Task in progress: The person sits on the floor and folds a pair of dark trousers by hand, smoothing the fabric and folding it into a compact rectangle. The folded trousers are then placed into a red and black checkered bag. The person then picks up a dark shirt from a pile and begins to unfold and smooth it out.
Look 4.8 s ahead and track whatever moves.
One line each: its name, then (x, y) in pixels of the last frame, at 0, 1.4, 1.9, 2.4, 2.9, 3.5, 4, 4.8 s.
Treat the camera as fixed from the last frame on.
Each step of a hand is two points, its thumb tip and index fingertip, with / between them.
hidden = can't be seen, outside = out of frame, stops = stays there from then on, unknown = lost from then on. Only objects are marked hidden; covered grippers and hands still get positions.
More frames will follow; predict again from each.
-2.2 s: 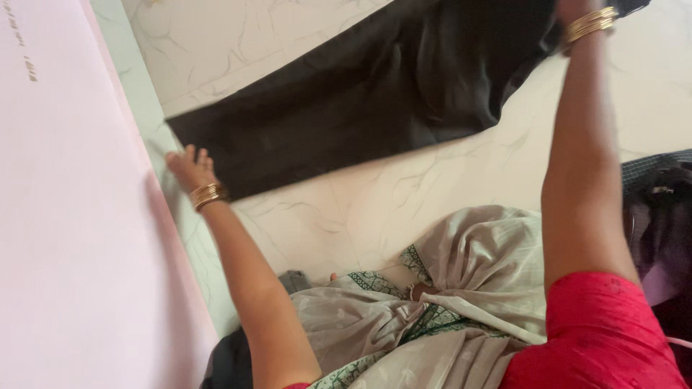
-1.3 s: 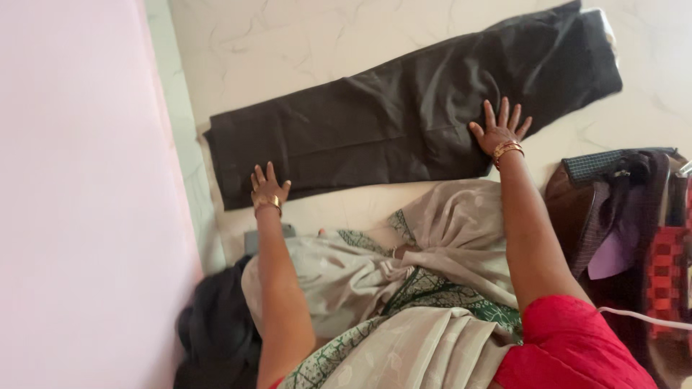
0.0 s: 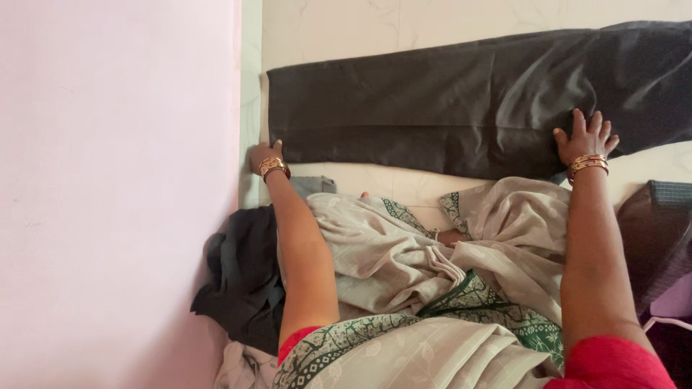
dark trousers: (497, 106) (500, 113) (499, 108) (513, 104) (501, 102) (491, 100) (491, 112) (487, 130)
left hand: (280, 140)/(270, 148) (345, 111)/(332, 95) (310, 73)/(311, 65) (355, 70)/(337, 52) (371, 87)/(352, 67) (465, 110)/(458, 80) (294, 133)/(273, 128) (299, 164)/(283, 184)
right hand: (555, 130)/(578, 108) (637, 67)/(637, 54) unknown

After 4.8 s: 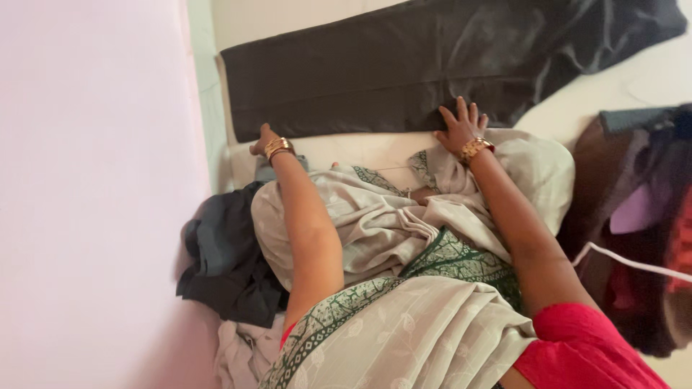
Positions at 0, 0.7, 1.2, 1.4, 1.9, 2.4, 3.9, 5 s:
dark trousers: (454, 63) (440, 72) (444, 75) (449, 77) (466, 68) (466, 74) (488, 55) (466, 49)
left hand: (264, 124)/(252, 147) (261, 124)/(269, 138) (243, 118)/(251, 126) (252, 94)/(253, 97) (418, 123)/(417, 98) (414, 131)/(411, 104) (360, 109)/(332, 89) (345, 94)/(324, 88)
right hand: (436, 135)/(442, 106) (440, 139)/(445, 110) (440, 141)/(445, 111) (438, 141)/(442, 111) (435, 143)/(439, 113) (435, 145)/(440, 113) (412, 25)/(426, 20) (336, 45)/(331, 20)

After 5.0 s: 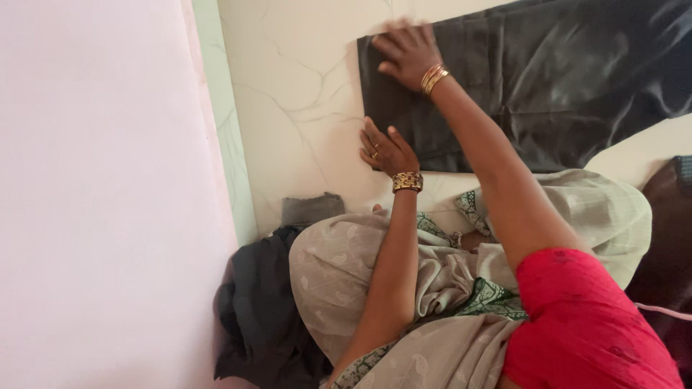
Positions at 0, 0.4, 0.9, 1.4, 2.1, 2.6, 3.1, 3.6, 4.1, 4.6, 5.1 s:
dark trousers: (535, 81) (547, 86) (572, 98) (565, 96) (558, 99) (554, 98) (550, 98) (550, 94) (560, 87) (583, 81) (581, 79)
left hand: (391, 128)/(368, 120) (408, 137)/(382, 121) (397, 154)/(374, 141) (394, 175)/(376, 158) (399, 170)/(375, 164) (398, 169)/(391, 167) (389, 165)/(383, 165) (388, 163)/(373, 166) (395, 163)/(379, 162) (383, 158)/(365, 156) (392, 156)/(365, 152)
right hand: (380, 72)/(376, 45) (430, 74)/(445, 41) (454, 162)/(465, 133) (457, 182)/(458, 150) (460, 207)/(457, 177) (461, 206)/(455, 178) (460, 214)/(452, 179) (477, 179)/(472, 159) outside outside outside

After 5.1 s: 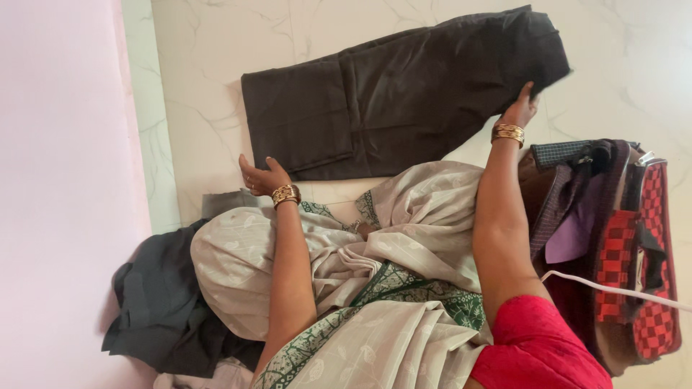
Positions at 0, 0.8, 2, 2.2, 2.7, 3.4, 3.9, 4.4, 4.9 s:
dark trousers: (400, 99) (341, 119) (343, 103) (344, 101) (332, 103) (324, 95) (325, 111) stops
left hand: (268, 161)/(242, 157) (270, 157)/(251, 148) (330, 139)/(326, 126) (369, 105)/(356, 82) (385, 74)/(364, 41) (317, 86)/(300, 74) (376, 136)/(366, 118) (322, 121)/(297, 111) (338, 107)/(332, 106)
right hand: (532, 75)/(533, 78) (395, 138)/(383, 112) (374, 143)/(378, 117) (371, 144)/(377, 115) (363, 131)/(375, 128) (366, 107)/(371, 118) (369, 102)/(374, 89) (364, 112)/(376, 73) (380, 92)/(382, 85)

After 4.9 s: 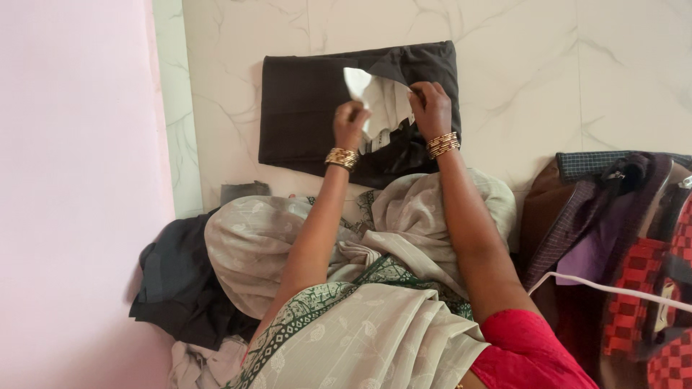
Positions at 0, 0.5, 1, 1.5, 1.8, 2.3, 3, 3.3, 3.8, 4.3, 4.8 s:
left hand: (369, 111)/(364, 110) (400, 108)/(397, 91) (406, 110)/(407, 95) (411, 109)/(416, 88) (412, 105)/(412, 90) (357, 72)/(358, 63) (375, 71)/(355, 45) (405, 90)/(395, 59) (404, 119)/(395, 89) (380, 175)/(379, 145) (318, 147)/(290, 151)
right hand: (411, 94)/(413, 88) (415, 86)/(418, 81) (412, 87)/(415, 80) (411, 87)/(413, 79) (407, 90)/(409, 81) (385, 113)/(391, 83) (388, 110)/(395, 79) (407, 103)/(414, 74) (414, 104)/(422, 79) (472, 112)/(511, 91) (416, 129)/(418, 105)

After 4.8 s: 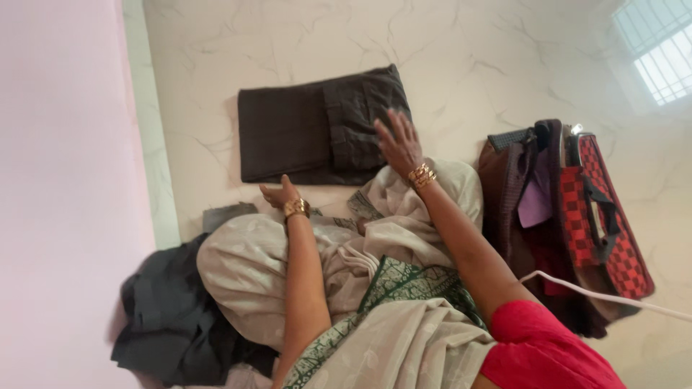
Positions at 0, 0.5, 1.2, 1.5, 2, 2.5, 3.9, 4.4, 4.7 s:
dark trousers: (322, 130) (342, 138) (341, 141) (346, 139) (381, 128) (382, 132) (330, 134) (328, 130) (346, 130)
left hand: (286, 175)/(257, 183) (273, 173)/(258, 190) (269, 167)/(270, 169) (266, 168)/(269, 165) (416, 149)/(414, 125) (414, 173)/(423, 155) (373, 206)/(357, 178) (373, 210)/(357, 174) (373, 211)/(361, 172)
right hand: (381, 143)/(380, 121) (362, 191)/(360, 163) (343, 189)/(351, 157) (353, 164)/(360, 143) (382, 152)/(390, 135) (425, 132)/(423, 132) (303, 175)/(288, 155) (284, 162)/(273, 140) (308, 101)/(312, 81)

